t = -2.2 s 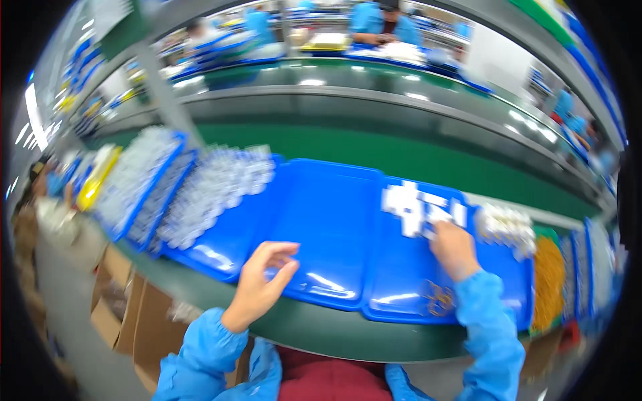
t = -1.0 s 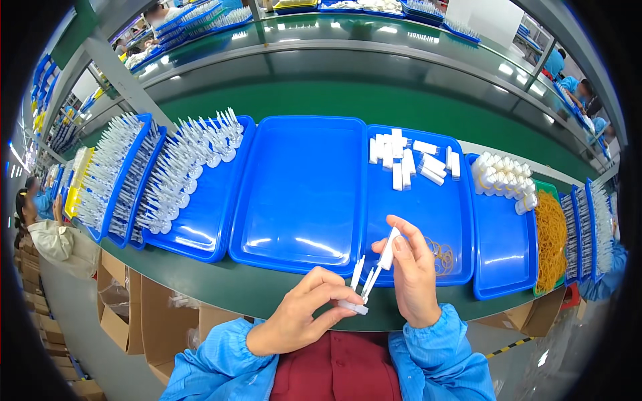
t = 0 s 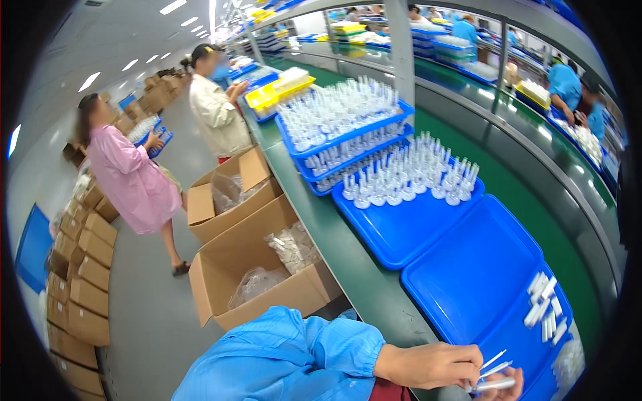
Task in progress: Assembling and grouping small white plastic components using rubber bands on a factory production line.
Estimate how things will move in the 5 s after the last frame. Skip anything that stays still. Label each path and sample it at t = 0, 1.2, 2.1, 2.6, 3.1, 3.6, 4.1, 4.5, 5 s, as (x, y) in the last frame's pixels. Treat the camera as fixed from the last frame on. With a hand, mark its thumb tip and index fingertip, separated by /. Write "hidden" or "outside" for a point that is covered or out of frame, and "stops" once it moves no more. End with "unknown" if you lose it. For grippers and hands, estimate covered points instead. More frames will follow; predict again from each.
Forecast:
clear pronged plastic holder: (476, 381) (457, 372) (449, 369) (455, 361) (454, 369) (459, 361) (455, 328) (465, 338) (455, 381)
white plastic cap: (499, 384) (473, 371) hidden hidden hidden hidden hidden hidden hidden
white plastic cap: hidden (502, 362) (459, 371) hidden hidden hidden hidden hidden hidden
white plastic cap: hidden (531, 329) (531, 329) (509, 336) (496, 352) (484, 361) hidden hidden hidden
white plastic cap: hidden hidden hidden hidden hidden hidden hidden (546, 317) (488, 369)
left hand: (459, 383)/(467, 381) (441, 378)/(456, 380) (436, 370)/(453, 363) (433, 370)/(450, 376) (431, 375)/(449, 383) (440, 368)/(453, 365) (439, 355)/(448, 348) (447, 355)/(456, 352) (429, 384)/(447, 393)
right hand: (492, 388)/(514, 370) (526, 345)/(507, 355) (471, 357)/(473, 360) (507, 337)/(516, 317) (494, 348)/(503, 335) (470, 359)/(490, 347) (538, 299)/(551, 287) (551, 320)/(549, 317) (511, 341)/(492, 361)

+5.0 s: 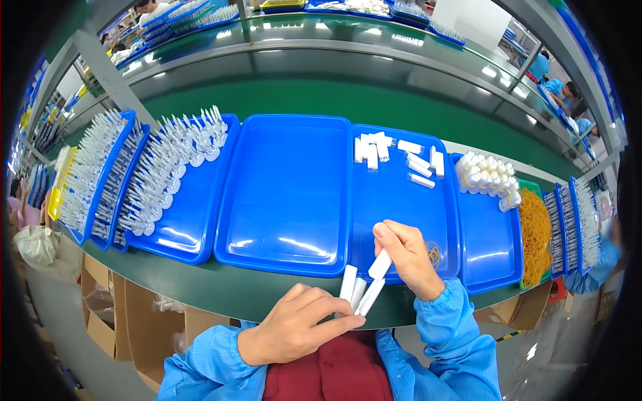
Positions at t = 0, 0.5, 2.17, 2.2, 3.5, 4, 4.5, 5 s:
clear pronged plastic holder: (356, 303) (354, 304) (306, 303) (307, 303) (329, 272) (332, 277) (256, 249) (334, 286)
white plastic cap: (381, 264) (377, 279) hidden hidden hidden hidden hidden hidden
yellow rubber band: hidden hidden (410, 255) (410, 255) (378, 283) (375, 276) (326, 266) (350, 282)
left hand: (335, 324)/(359, 320) (338, 330)/(357, 318) (339, 317)/(327, 315) (339, 317)/(327, 315) (365, 286)/(356, 285) (362, 305)/(351, 295) (281, 249)/(279, 247) (340, 295)/(324, 233)
right hand: (378, 225)/(380, 253) (365, 253)/(376, 262) (414, 261)/(416, 257) (414, 263)/(415, 260) (441, 255)/(430, 273) (356, 297)/(382, 230) (470, 282)/(415, 284) (342, 316)/(356, 236)

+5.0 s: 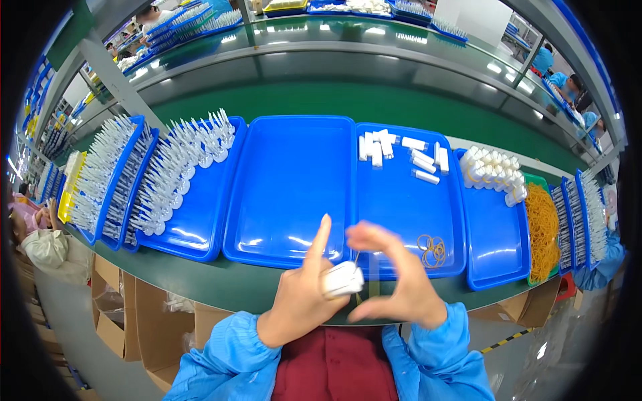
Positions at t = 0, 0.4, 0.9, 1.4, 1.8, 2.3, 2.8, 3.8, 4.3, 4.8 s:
clear pronged plastic holder: (341, 281) (326, 279) (358, 285) (344, 296) (503, 209) (511, 194) stops
clear pronged plastic holder: hidden hidden hidden hidden hidden hidden hidden (184, 197) (320, 275) (360, 293)
white plastic cap: (425, 176) (425, 176) (425, 176) (425, 176) (425, 176) (425, 176) (424, 191) (412, 209) (371, 241) (387, 258)
yellow rubber band: (357, 276) (325, 320) (345, 285) (447, 240) (498, 209) hidden hidden hidden hidden hidden
left hand: (347, 290)/(331, 228) (335, 284)/(347, 283) (357, 289)/(349, 227) (333, 249)/(369, 267) (304, 241)/(320, 228) (272, 242)/(279, 233) (264, 227)/(265, 218) (210, 201)/(206, 199) (318, 295)/(322, 279) (352, 306)/(361, 297)
right hand: (348, 309)/(362, 230) (347, 351)/(319, 343) (341, 303)/(349, 260) (337, 299)/(347, 279) (498, 215)/(515, 204) (508, 191)/(518, 188) (435, 197)/(429, 185) (415, 210)/(415, 184) (385, 219)/(371, 203) (391, 236)/(378, 223)

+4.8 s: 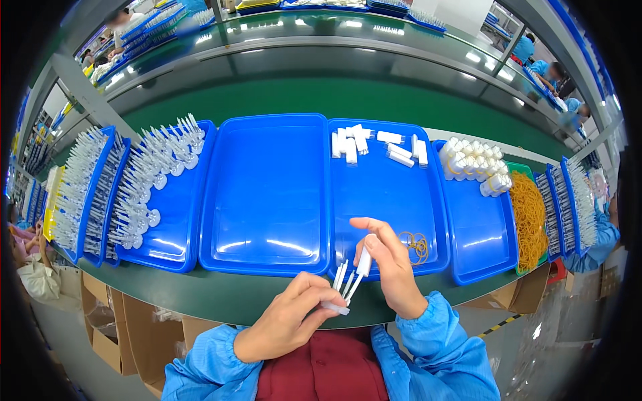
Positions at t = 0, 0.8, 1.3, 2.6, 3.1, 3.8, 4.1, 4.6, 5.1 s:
clear pronged plastic holder: (340, 297) (328, 288) (307, 273) (306, 267) (319, 283) (321, 283) (302, 265) (316, 275) (347, 301)
white plastic cap: (365, 261) (349, 278) (315, 257) hidden hidden hidden hidden hidden hidden
white plastic cap: (400, 158) (400, 158) (391, 187) (311, 260) hidden hidden hidden hidden hidden
white plastic cap: (399, 150) (399, 150) (399, 150) (391, 161) (343, 238) (334, 271) hidden hidden hidden
white plastic cap: (390, 137) (390, 137) (390, 137) (390, 137) (390, 137) (390, 137) (392, 136) (373, 191) (365, 271)
left hand: (334, 310)/(341, 301) (317, 300)/(324, 293) (307, 291)/(310, 287) (306, 287)/(311, 281) (310, 309)/(328, 297) (309, 296)/(311, 289) (306, 286)/(313, 278) (313, 296)/(321, 289) (326, 325)/(347, 319)
right hand: (370, 236)/(355, 222) (347, 280)/(340, 257) (396, 192)/(398, 182) (395, 169)/(396, 157) (343, 232)/(344, 212) (324, 283)/(332, 251) (401, 144)/(400, 133) (385, 175)/(383, 184) (353, 239)/(363, 259)

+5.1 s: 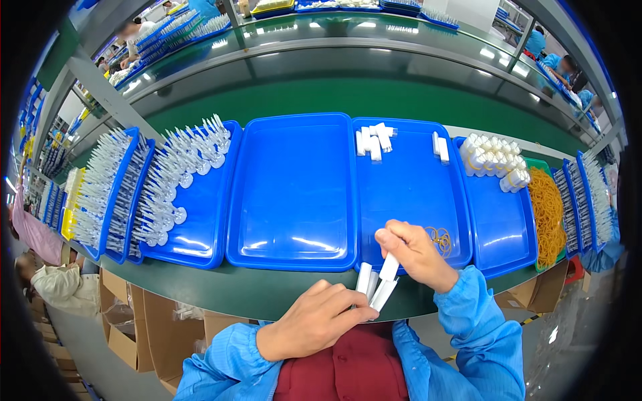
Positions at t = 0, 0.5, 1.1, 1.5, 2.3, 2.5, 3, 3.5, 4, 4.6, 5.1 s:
clear pronged plastic holder: (372, 296) (368, 292) (348, 309) (339, 295) (353, 280) (361, 289) (372, 299) (375, 281) (431, 255) (514, 169) (509, 181)
white plastic cap: (390, 266) (372, 276) hidden hidden hidden hidden hidden hidden hidden hidden hidden
yellow rubber band: hidden hidden hidden (429, 236) (376, 267) (355, 274) (374, 259) (365, 281) (424, 254) hidden hidden
left hand: (351, 320)/(372, 313) (355, 310)/(366, 293) (360, 308)/(367, 294) (365, 307)/(357, 306) (378, 298)/(370, 295) (370, 301)/(361, 284) (383, 295)/(379, 273) (373, 301)/(357, 226) (399, 294)/(383, 241) (336, 273)/(333, 248) (241, 250)/(240, 237)
right hand: (378, 234)/(388, 254) (360, 271)/(373, 274) (339, 333)/(342, 277) (423, 249)/(428, 239) (372, 291)/(371, 249) (371, 298)/(371, 258) (373, 235)/(384, 190) (369, 297)/(372, 264) (434, 266)/(446, 236) (485, 160)/(492, 147) (409, 183)/(403, 166)

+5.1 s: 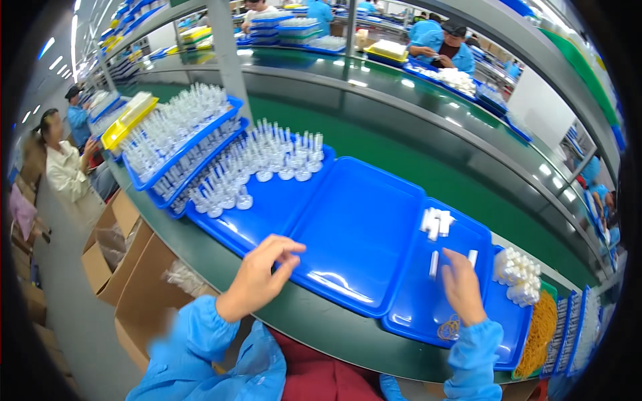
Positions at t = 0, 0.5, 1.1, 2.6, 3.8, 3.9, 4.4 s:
clear pronged plastic holder: hidden (236, 187) (270, 215) (377, 324) (374, 324) (370, 307) (365, 314)
white plastic cap: (434, 264) (434, 264) (434, 264) (434, 264) (391, 314) (384, 295) hidden
white plastic cap: (472, 260) (471, 257) (436, 260) (396, 316) hidden hidden hidden
white plastic cap: hidden hidden hidden (440, 229) (440, 229) (440, 229) (430, 268)
left hand: (296, 260)/(302, 249) (246, 203)/(246, 199) (269, 231)/(277, 220) (366, 337)/(377, 326) (363, 331)/(367, 320) (359, 321)/(363, 313) (351, 327)/(365, 323)
right hand: (447, 266)/(449, 251) (474, 267)/(477, 260) (442, 262)/(449, 259) (412, 291)/(410, 286) (387, 316)/(398, 290) (428, 254)/(428, 246) (437, 259)/(430, 270)

